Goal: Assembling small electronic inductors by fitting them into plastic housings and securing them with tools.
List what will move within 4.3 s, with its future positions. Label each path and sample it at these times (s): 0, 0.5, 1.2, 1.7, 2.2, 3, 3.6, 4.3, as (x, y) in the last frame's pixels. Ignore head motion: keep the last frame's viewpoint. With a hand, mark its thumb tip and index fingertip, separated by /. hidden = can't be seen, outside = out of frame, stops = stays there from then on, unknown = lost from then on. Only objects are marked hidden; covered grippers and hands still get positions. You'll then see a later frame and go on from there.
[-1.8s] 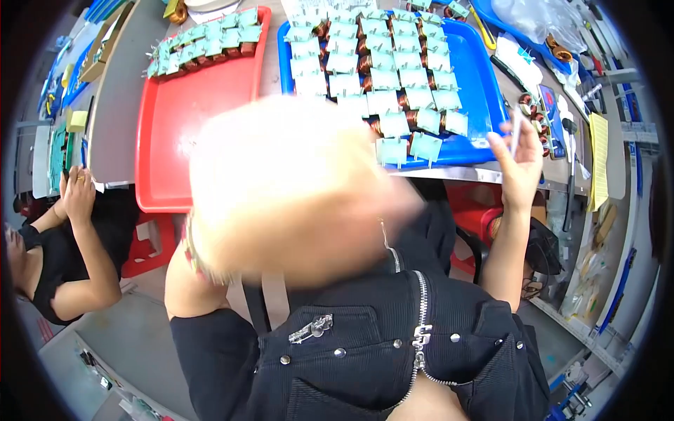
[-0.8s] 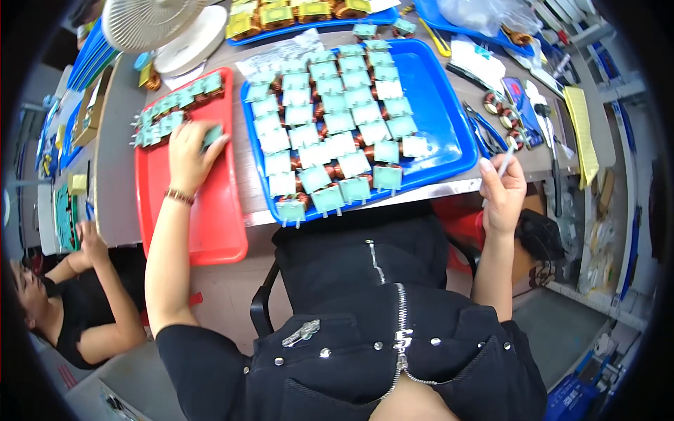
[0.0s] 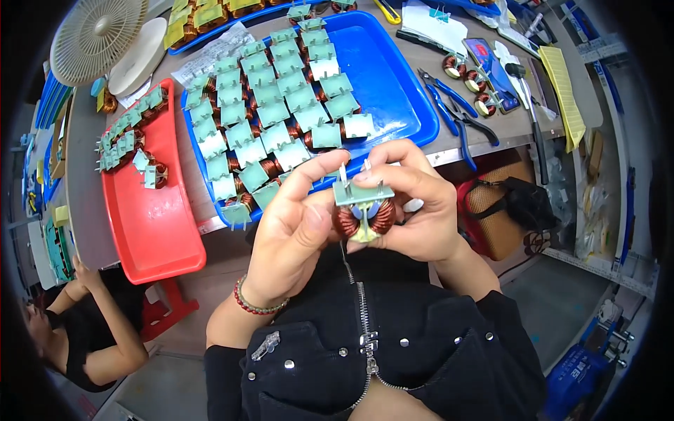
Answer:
white plastic stick tool: (414, 205) (391, 228) (414, 194) (377, 152) (423, 194) (363, 221) (375, 199) (364, 16)
copper coil inductor with green base: (363, 208) (360, 192) (378, 200) (373, 151) stops
copper coil inductor with green base: (155, 176) (155, 176) (155, 176) (155, 176) (197, 196) (317, 201) (324, 199) (351, 29)
left hand: (328, 219)/(339, 153) (357, 205)/(344, 137) (340, 231)/(333, 174) (152, 189)/(122, 184) (194, 203)/(180, 161) (327, 218)/(316, 159) (292, 212)/(284, 142) (156, 175)/(126, 164)
right hand: (351, 244)/(359, 182) (357, 205)/(366, 170) (371, 224)/(384, 173) (374, 176)/(371, 138) (373, 217)/(376, 150) (327, 223)/(320, 185) (331, 234)/(323, 172) (346, 32)/(355, 14)

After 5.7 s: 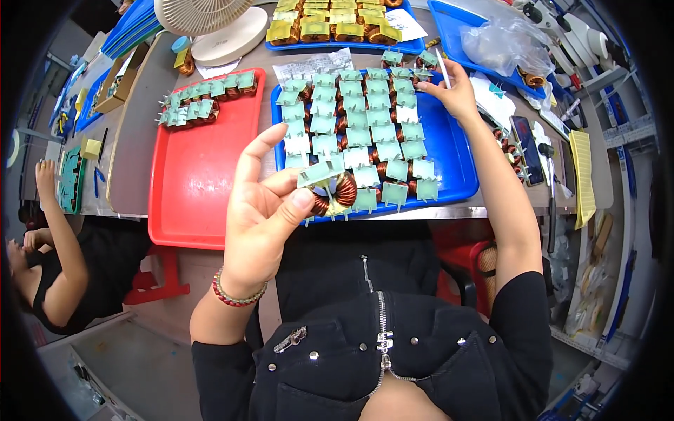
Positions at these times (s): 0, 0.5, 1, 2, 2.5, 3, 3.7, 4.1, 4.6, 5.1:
white plastic stick tool: (443, 69) (501, 200) (435, 263) (463, 237) (452, 216) (441, 218) (434, 92) (436, 89) (494, 128) (498, 156)
copper coil inductor with green base: (329, 186) (363, 190) (378, 189) (373, 179) (393, 203) (390, 191) (429, 89) stops
copper coil inductor with green base: hidden hidden hidden hidden hidden hidden (206, 109) (209, 107) (216, 130) (238, 118)
left hand: (311, 191)/(282, 127) (345, 200)/(355, 169) (366, 209)/(367, 167) (362, 184)/(366, 155) (377, 203)/(368, 153) (387, 211)/(365, 147) (245, 145)/(203, 121) (223, 110)/(184, 105) (224, 137)/(200, 118) (242, 181)/(212, 133)
right hand: (420, 84)/(437, 62) (515, 205)/(472, 179) (401, 289)/(424, 253) (453, 266)/(456, 225) (397, 244)/(413, 174) (390, 237)/(403, 167) (430, 107)/(439, 78) (432, 108)/(443, 69) (480, 139)/(500, 111) (484, 162)/(502, 137)

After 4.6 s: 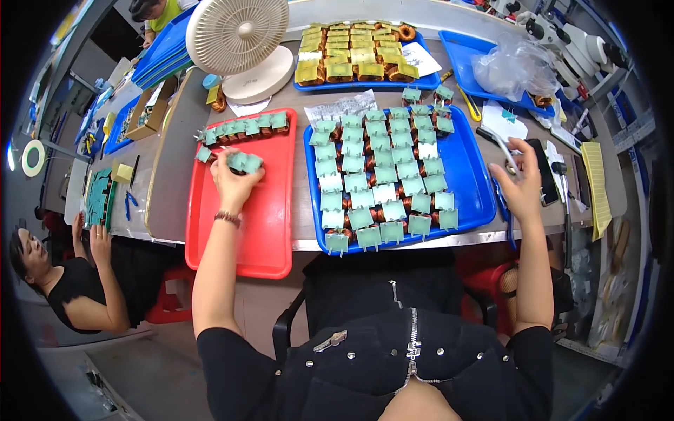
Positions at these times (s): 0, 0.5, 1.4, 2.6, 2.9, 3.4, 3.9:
white plastic stick tool: (508, 156) (513, 182) (460, 257) (462, 255) (464, 254) (457, 234) (453, 140)
copper coil inductor with green base: hidden (270, 201) (414, 245) (420, 247) (423, 248) (434, 252) (448, 140)
copper coil inductor with green base: hidden (264, 174) (278, 177) stops
copper coil inductor with green base: (252, 164) (275, 156) stops
left hand: (259, 171)/(235, 152) (278, 213)/(249, 168) (407, 255)/(400, 209) (403, 237)/(419, 202) (400, 239)/(421, 206) (427, 267)/(411, 207) (257, 204)/(234, 187)
right hand: (496, 167)/(512, 139) (500, 189)/(515, 164) (411, 278)/(422, 227) (419, 277)/(431, 229) (421, 277)/(432, 231) (433, 274)/(434, 228) (445, 152)/(453, 125)

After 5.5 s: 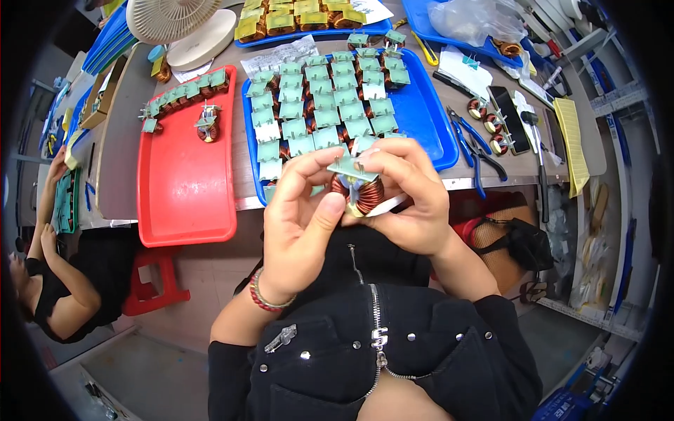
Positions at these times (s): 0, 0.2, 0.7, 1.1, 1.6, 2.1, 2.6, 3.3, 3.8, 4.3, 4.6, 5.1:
white plastic stick tool: (390, 204) (379, 238) (404, 239) (411, 244) (475, 194) (491, 202) (491, 186) (450, 177) (529, 185) (530, 176) (421, 195) (419, 181)
copper coil inductor with green base: (356, 185) (348, 192) (358, 214) (361, 211) (428, 137) (449, 147) (444, 142) (438, 159) (517, 172) (511, 158) stops
copper coil inductor with green base: (207, 129) (207, 129) (207, 129) (207, 129) (207, 129) (207, 129) (207, 129) (207, 129) (207, 129) (203, 135) (264, 139) (389, 160)
left hand: (347, 208)/(333, 152) (347, 219)/(341, 151) (324, 228)/(338, 155) (324, 227)/(336, 179) (401, 147)/(381, 53) (414, 144)/(404, 80) (411, 151)/(407, 99) (412, 177)/(395, 110) (202, 156)/(179, 138) (212, 143)/(196, 134) (273, 155)/(253, 129) (374, 174)/(366, 127)
right hand: (353, 220)/(357, 172) (349, 219)/(373, 168) (356, 250)/(371, 185) (356, 242)/(378, 187) (402, 185)/(467, 107) (420, 194)/(486, 131) (422, 178)/(478, 119) (443, 178)/(461, 150) (513, 180)/(525, 173) (515, 164)/(526, 151) (388, 187)/(404, 132) (373, 205)/(384, 144)

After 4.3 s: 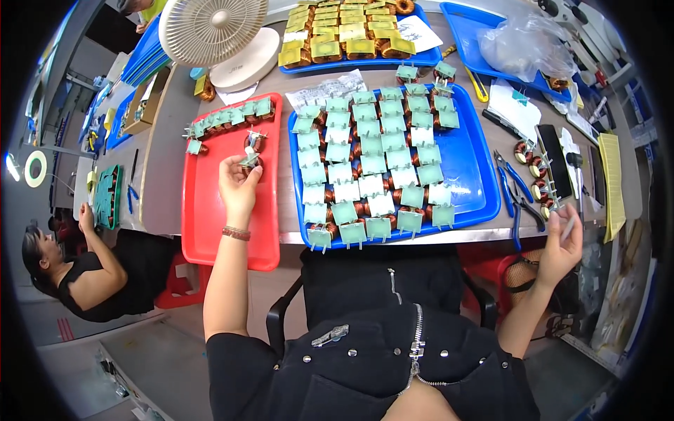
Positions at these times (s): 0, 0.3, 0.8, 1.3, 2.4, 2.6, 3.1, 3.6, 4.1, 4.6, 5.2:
white plastic stick tool: (567, 229) (455, 260) (456, 245) (437, 260) (447, 243) (468, 193) (450, 138) (480, 148) (431, 244) (418, 238) (452, 250)
copper coil inductor with green base: (251, 162) (310, 192) (425, 234) (418, 216) (433, 228) (445, 187) (450, 137) stops
copper coil inductor with green base: (255, 142) (255, 142) (255, 142) (255, 142) (255, 142) (255, 142) (258, 141) (294, 165) (408, 218) (407, 214) (413, 227)
left hand: (259, 169)/(243, 158) (319, 205)/(300, 176) (413, 246)/(411, 192) (413, 233)/(411, 174) (413, 239)/(411, 168) (392, 215)/(386, 161) (269, 149)/(253, 126) (267, 164)/(287, 134) (379, 222)/(388, 172) (395, 223)/(386, 176) (383, 233)/(413, 193)
right hand: (554, 215)/(566, 202) (426, 246)/(448, 195) (410, 261)/(427, 208) (416, 236)/(441, 192) (419, 253)/(429, 187) (441, 206)/(447, 156) (450, 149)/(464, 120) (463, 161)/(485, 119) (397, 252)/(409, 200) (406, 236)/(409, 202) (411, 250)/(424, 208)

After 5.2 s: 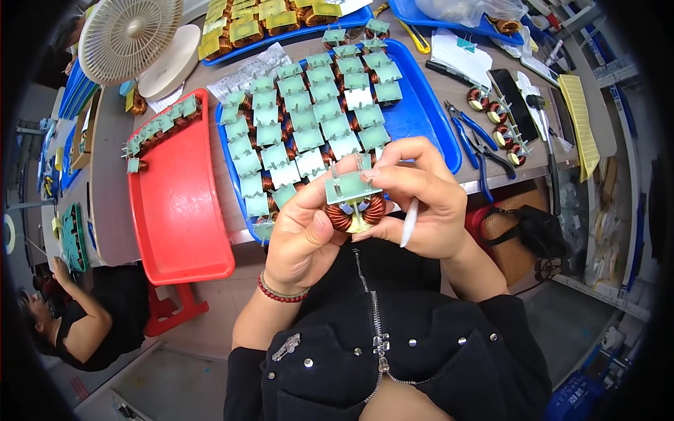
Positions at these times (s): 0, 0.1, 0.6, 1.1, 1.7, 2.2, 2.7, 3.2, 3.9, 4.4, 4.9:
white plastic stick tool: (410, 220) (411, 224) (402, 203) (421, 121) (402, 113) (434, 157) (414, 244) (419, 258) (427, 276) (443, 268) (414, 222)
copper coil inductor with green base: (355, 202) (354, 204) (358, 196) (415, 120) (393, 108) stops
copper coil inductor with green base: (136, 165) (136, 165) (136, 165) (136, 165) (140, 164) (153, 174) (377, 245) (404, 284) (405, 310) (408, 289) (397, 215)
left hand: (319, 217)/(351, 162) (322, 217)/(349, 162) (360, 221)/(310, 143) (264, 182)/(230, 139) (155, 159)/(134, 161) (158, 176)/(140, 159) (363, 250)/(331, 137) (379, 266)/(351, 176) (373, 291)/(383, 191) (358, 261)/(374, 180) (375, 230)/(363, 170)
right hand: (361, 228)/(363, 177) (360, 231)/(364, 181) (367, 245)/(366, 165) (414, 137)/(416, 112) (397, 128)/(406, 95) (414, 165)/(430, 118) (364, 261)/(358, 200) (374, 257)/(389, 224) (389, 262)/(413, 217) (388, 265)/(409, 229) (384, 239)/(390, 168)

